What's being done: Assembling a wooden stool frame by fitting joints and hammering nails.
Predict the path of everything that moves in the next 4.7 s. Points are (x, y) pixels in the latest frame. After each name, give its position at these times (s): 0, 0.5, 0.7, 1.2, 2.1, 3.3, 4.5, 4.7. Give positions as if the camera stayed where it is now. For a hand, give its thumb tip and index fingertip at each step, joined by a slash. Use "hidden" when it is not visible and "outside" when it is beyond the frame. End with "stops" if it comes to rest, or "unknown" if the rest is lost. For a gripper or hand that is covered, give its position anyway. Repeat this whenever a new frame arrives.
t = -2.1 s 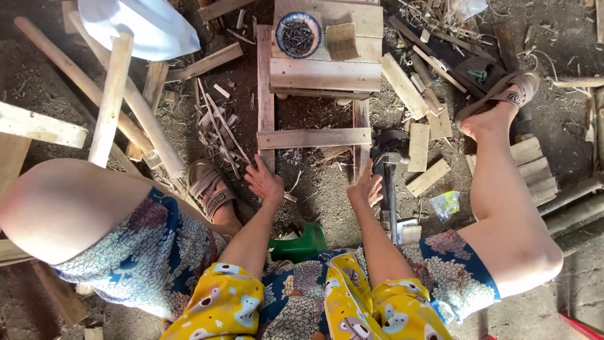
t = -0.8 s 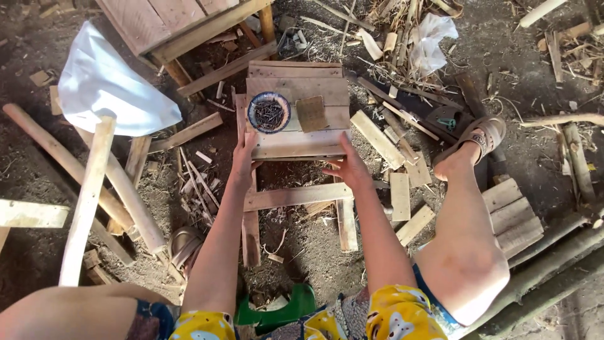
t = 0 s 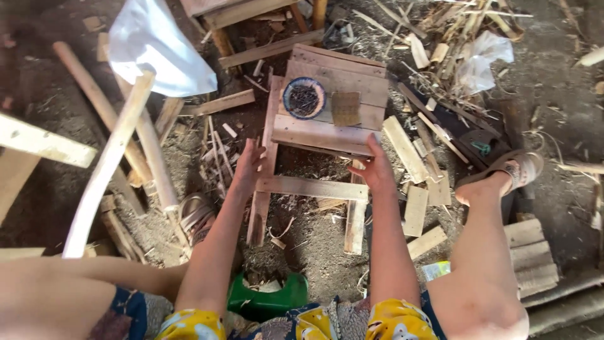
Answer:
small wooden slatted stool: (330, 102) (334, 103) (334, 102) (333, 101) (449, 112) (437, 136) (455, 116) (451, 117)
H-shaped wooden frame: (312, 188) (312, 188) (312, 188) (312, 188) (312, 188) (297, 189) (304, 188) (304, 188)
left hand: (250, 136)/(256, 142) (265, 133)/(260, 132) (278, 124)/(272, 118) (281, 125)/(274, 117) (350, 164)/(339, 139) (296, 201)/(302, 182) (302, 200)/(307, 180) (303, 200)/(308, 180)
right hand: (370, 132)/(373, 137) (377, 129)/(375, 141) (381, 118)/(378, 131) (366, 116)/(363, 120) (476, 163)/(455, 158) (435, 178)/(422, 175) (449, 153)/(435, 154) (450, 154)/(436, 156)

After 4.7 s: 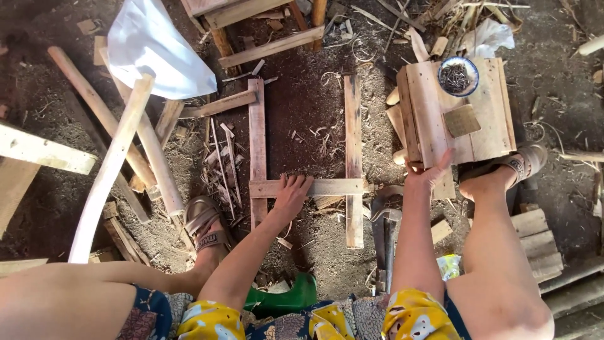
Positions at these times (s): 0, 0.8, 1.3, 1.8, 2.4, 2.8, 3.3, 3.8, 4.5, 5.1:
claw hammer: (390, 236) (390, 236) (390, 236) (390, 236) (394, 238) (389, 231) (367, 212) (361, 204) (361, 204) (401, 220)
left hand: (306, 200)/(311, 179) (251, 178)/(246, 183) (269, 219)/(247, 204) (266, 218)/(246, 200) (298, 210)/(308, 182) stops
right hand: (453, 149)/(438, 150) (364, 180)/(367, 178) (340, 209)/(362, 189) (346, 209)/(364, 191) (383, 231)/(395, 230) (389, 230)/(391, 229) (370, 204)/(367, 208) (356, 196)/(361, 203) (359, 196)/(365, 201) (400, 219)/(405, 223)

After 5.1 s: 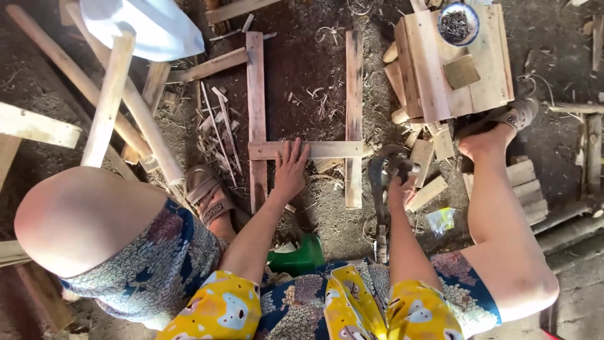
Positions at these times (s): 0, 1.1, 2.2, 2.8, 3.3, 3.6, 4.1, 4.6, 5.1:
H-shaped wooden frame: (306, 150) (311, 163) (307, 140) (310, 127) (311, 118) (315, 117) (312, 110) stops
claw hammer: (402, 178) (395, 195) stops
left hand: (296, 175)/(309, 145) (258, 145)/(254, 148) (237, 124)/(224, 103) (252, 98)/(220, 64) (254, 90)/(219, 54) (254, 85)/(216, 47) (254, 20)/outside (254, 21)/outside (261, 18)/outside
right hand: (398, 179)/(402, 182) (360, 157)/(361, 161) (380, 135)/(384, 125) (368, 112)/(402, 87) (372, 96)/(388, 87) (376, 83)/(421, 59) (392, 55)/(469, 27) (388, 54)/(465, 29) (408, 44)/(484, 7)

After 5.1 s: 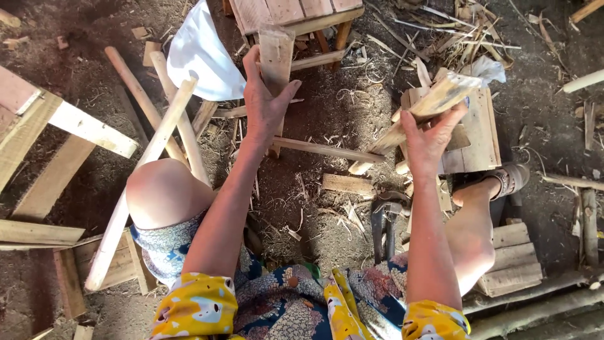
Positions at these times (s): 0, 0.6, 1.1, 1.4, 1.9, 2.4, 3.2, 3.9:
round wooden pole: (183, 121) (183, 121) (183, 121) (183, 121) (184, 121) (192, 118) (165, 99) (215, 82)
left hand: (299, 84)/(263, 51) (296, 76)/(254, 29) (298, 93)/(260, 49) (293, 95)/(257, 63) (213, 173)/(185, 171) (222, 155)/(206, 161) (168, 93)/(143, 90) (216, 39)/(190, 35)
right hand: (402, 112)/(454, 95) (403, 109)/(465, 95) (387, 129)/(415, 114) (379, 125)/(410, 115) (378, 127)/(414, 117) (380, 130)/(416, 122) (378, 128)/(414, 126) (385, 128)/(424, 120)

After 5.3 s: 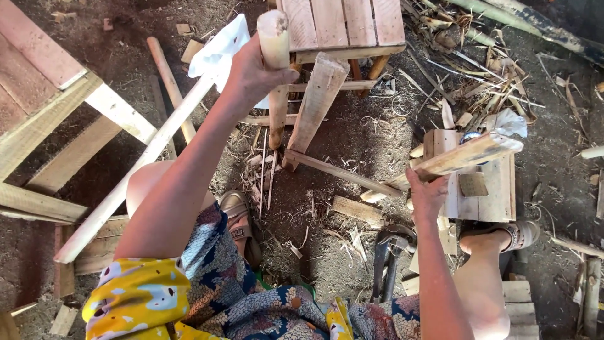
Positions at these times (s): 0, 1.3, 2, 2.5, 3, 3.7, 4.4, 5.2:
round wooden pole: (277, 83) (277, 79) (236, 86) (234, 86) (267, 67) (292, 57) (266, 44) (263, 100)
left hand: (294, 79)/(286, 37) (286, 93)/(283, 81) (249, 72)/(236, 55) (248, 87)/(236, 69) (273, 93)/(262, 80) (286, 89)/(279, 81) (269, 82)/(256, 77) (291, 127)/(296, 124)
right hand: (407, 167)/(454, 171) (400, 180)/(423, 176) (398, 184)/(423, 175) (399, 184)/(420, 178) (397, 183)/(413, 181) (394, 177)/(407, 179) (394, 180)/(408, 181) (398, 185)/(405, 181)

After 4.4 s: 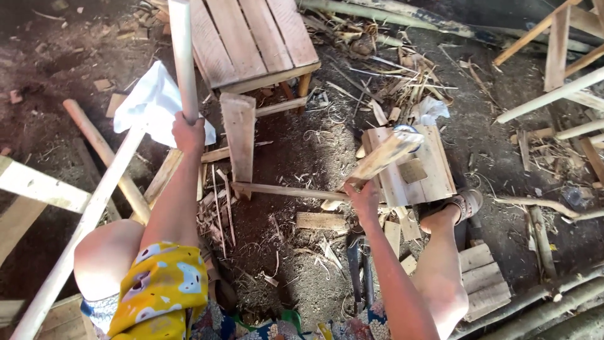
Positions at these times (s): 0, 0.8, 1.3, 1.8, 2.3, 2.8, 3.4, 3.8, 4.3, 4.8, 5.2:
H-shaped wooden frame: (293, 192) (292, 192) (297, 193) (291, 196) (301, 197) (296, 222) (301, 210) (298, 216) stops
round wooden pole: (187, 85) (193, 146) stops
left hand: (200, 120)/(186, 117) (228, 160)/(235, 155) (251, 183)/(242, 163) (243, 201)/(242, 183) (238, 182)/(243, 178) (252, 225)/(248, 209) (261, 210)/(254, 203) (271, 220)/(245, 201) (263, 240)/(241, 212) (257, 241)/(241, 214) (258, 241)/(241, 216)
right hand: (341, 185)/(354, 183) (346, 188)/(352, 184) (342, 193)/(350, 185) (342, 205)/(350, 187) (358, 197)/(360, 185) (337, 216)/(350, 205) (346, 206)/(350, 200) (340, 209)/(345, 207) (325, 247)/(344, 232) stops

